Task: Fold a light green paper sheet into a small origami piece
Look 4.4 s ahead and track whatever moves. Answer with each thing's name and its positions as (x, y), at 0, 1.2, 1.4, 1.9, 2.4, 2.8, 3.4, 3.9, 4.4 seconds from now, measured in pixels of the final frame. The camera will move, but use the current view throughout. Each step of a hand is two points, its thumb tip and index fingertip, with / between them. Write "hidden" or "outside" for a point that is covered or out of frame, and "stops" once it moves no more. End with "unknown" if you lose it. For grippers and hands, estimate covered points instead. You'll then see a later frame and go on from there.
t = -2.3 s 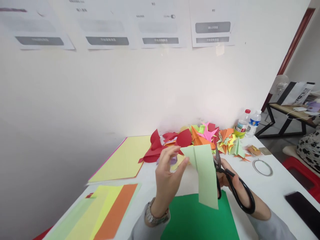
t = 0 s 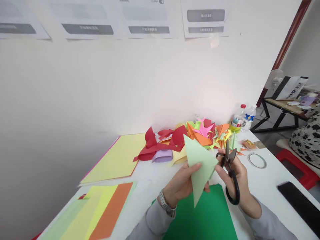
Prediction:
black-handled scissors: (230, 168) (217, 187) (219, 184) (218, 181) (218, 183) (218, 184) (219, 186) stops
light green square paper: (201, 167) (187, 161) (187, 158) (186, 161) (183, 160) (183, 161) (183, 166) (187, 166) (184, 166)
light green paper strip: hidden (172, 141) (170, 141) (169, 142) (166, 142) (165, 142) (170, 144) (171, 144) (165, 145)
left hand: (202, 162)/(208, 166) (193, 161)/(195, 161) (194, 163)/(194, 160) (195, 167)/(193, 156) (192, 168)/(189, 154) (191, 169)/(188, 154) (187, 164)/(189, 161) (193, 166)/(195, 160) (190, 164)/(190, 158)
right hand: (217, 166)/(219, 153) (215, 175)/(201, 177) (216, 174)/(203, 179) (217, 166)/(202, 175) (220, 163)/(202, 179) (220, 168)/(202, 179) (219, 171)/(199, 168) (219, 171)/(198, 169) (222, 169)/(200, 165)

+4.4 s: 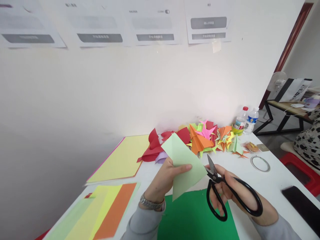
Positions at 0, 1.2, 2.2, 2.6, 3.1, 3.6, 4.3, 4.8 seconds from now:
black-handled scissors: (222, 188) (221, 188) (230, 174) (255, 172) (258, 171) stops
light green square paper: (187, 167) (188, 170) (188, 171) (196, 181) (196, 186) (197, 183) (213, 166) (214, 169)
light green paper strip: (169, 146) (168, 150) (167, 148) (179, 158) (179, 167) (180, 168) (190, 170) (174, 181)
left hand: (193, 165)/(193, 160) (193, 164)/(192, 159) (193, 163)/(192, 156) (201, 172)/(201, 168) (196, 176)/(198, 178) (185, 170)/(193, 174) (184, 169)/(188, 168) (175, 179)/(178, 168)
right hand: (224, 170)/(203, 166) (220, 172)/(200, 170) (228, 174)/(230, 164) (254, 172)/(259, 166) (221, 174)/(221, 169) (209, 173)/(212, 176) (220, 165)/(218, 162) (222, 165)/(218, 159)

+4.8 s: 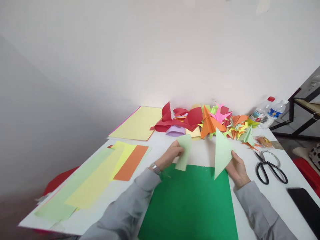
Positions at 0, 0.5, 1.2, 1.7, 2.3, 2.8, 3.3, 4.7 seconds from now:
light green square paper: (222, 153) (218, 154) (208, 160) (207, 165) (204, 157) (205, 160) (204, 163) (203, 156)
light green paper strip: (183, 153) (166, 156) (139, 162) stops
right hand: (232, 151)/(228, 145) (226, 152)/(224, 150) (221, 156)/(221, 150) (219, 157)/(219, 151) (220, 157)/(214, 154) (214, 167)/(212, 160) (213, 172)/(211, 164) (212, 166)/(211, 163)

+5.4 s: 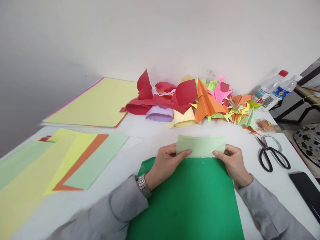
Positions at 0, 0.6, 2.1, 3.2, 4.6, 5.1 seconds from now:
light green square paper: (201, 147) (199, 147) (198, 154) stops
left hand: (191, 151)/(190, 157) (190, 149)/(178, 146) (191, 149)/(185, 151) stops
right hand: (214, 153)/(215, 153) (212, 153)/(214, 145) (215, 149)/(214, 154) (217, 148)/(216, 155) (218, 146)/(215, 149) (218, 146)/(216, 151)

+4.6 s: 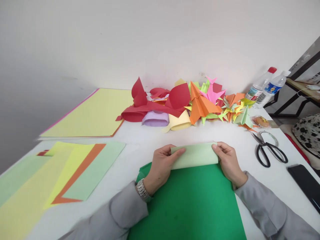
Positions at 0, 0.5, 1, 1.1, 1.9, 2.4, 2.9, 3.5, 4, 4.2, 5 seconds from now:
right hand: (213, 145)/(211, 149) (213, 146)/(212, 151) (214, 145)/(213, 153) (213, 145)/(213, 153) (214, 146)/(215, 153) (214, 146)/(215, 153) (214, 146)/(215, 153) (214, 146)/(215, 153) (215, 146)/(217, 153) (215, 145)/(216, 152) (217, 143)/(219, 151)

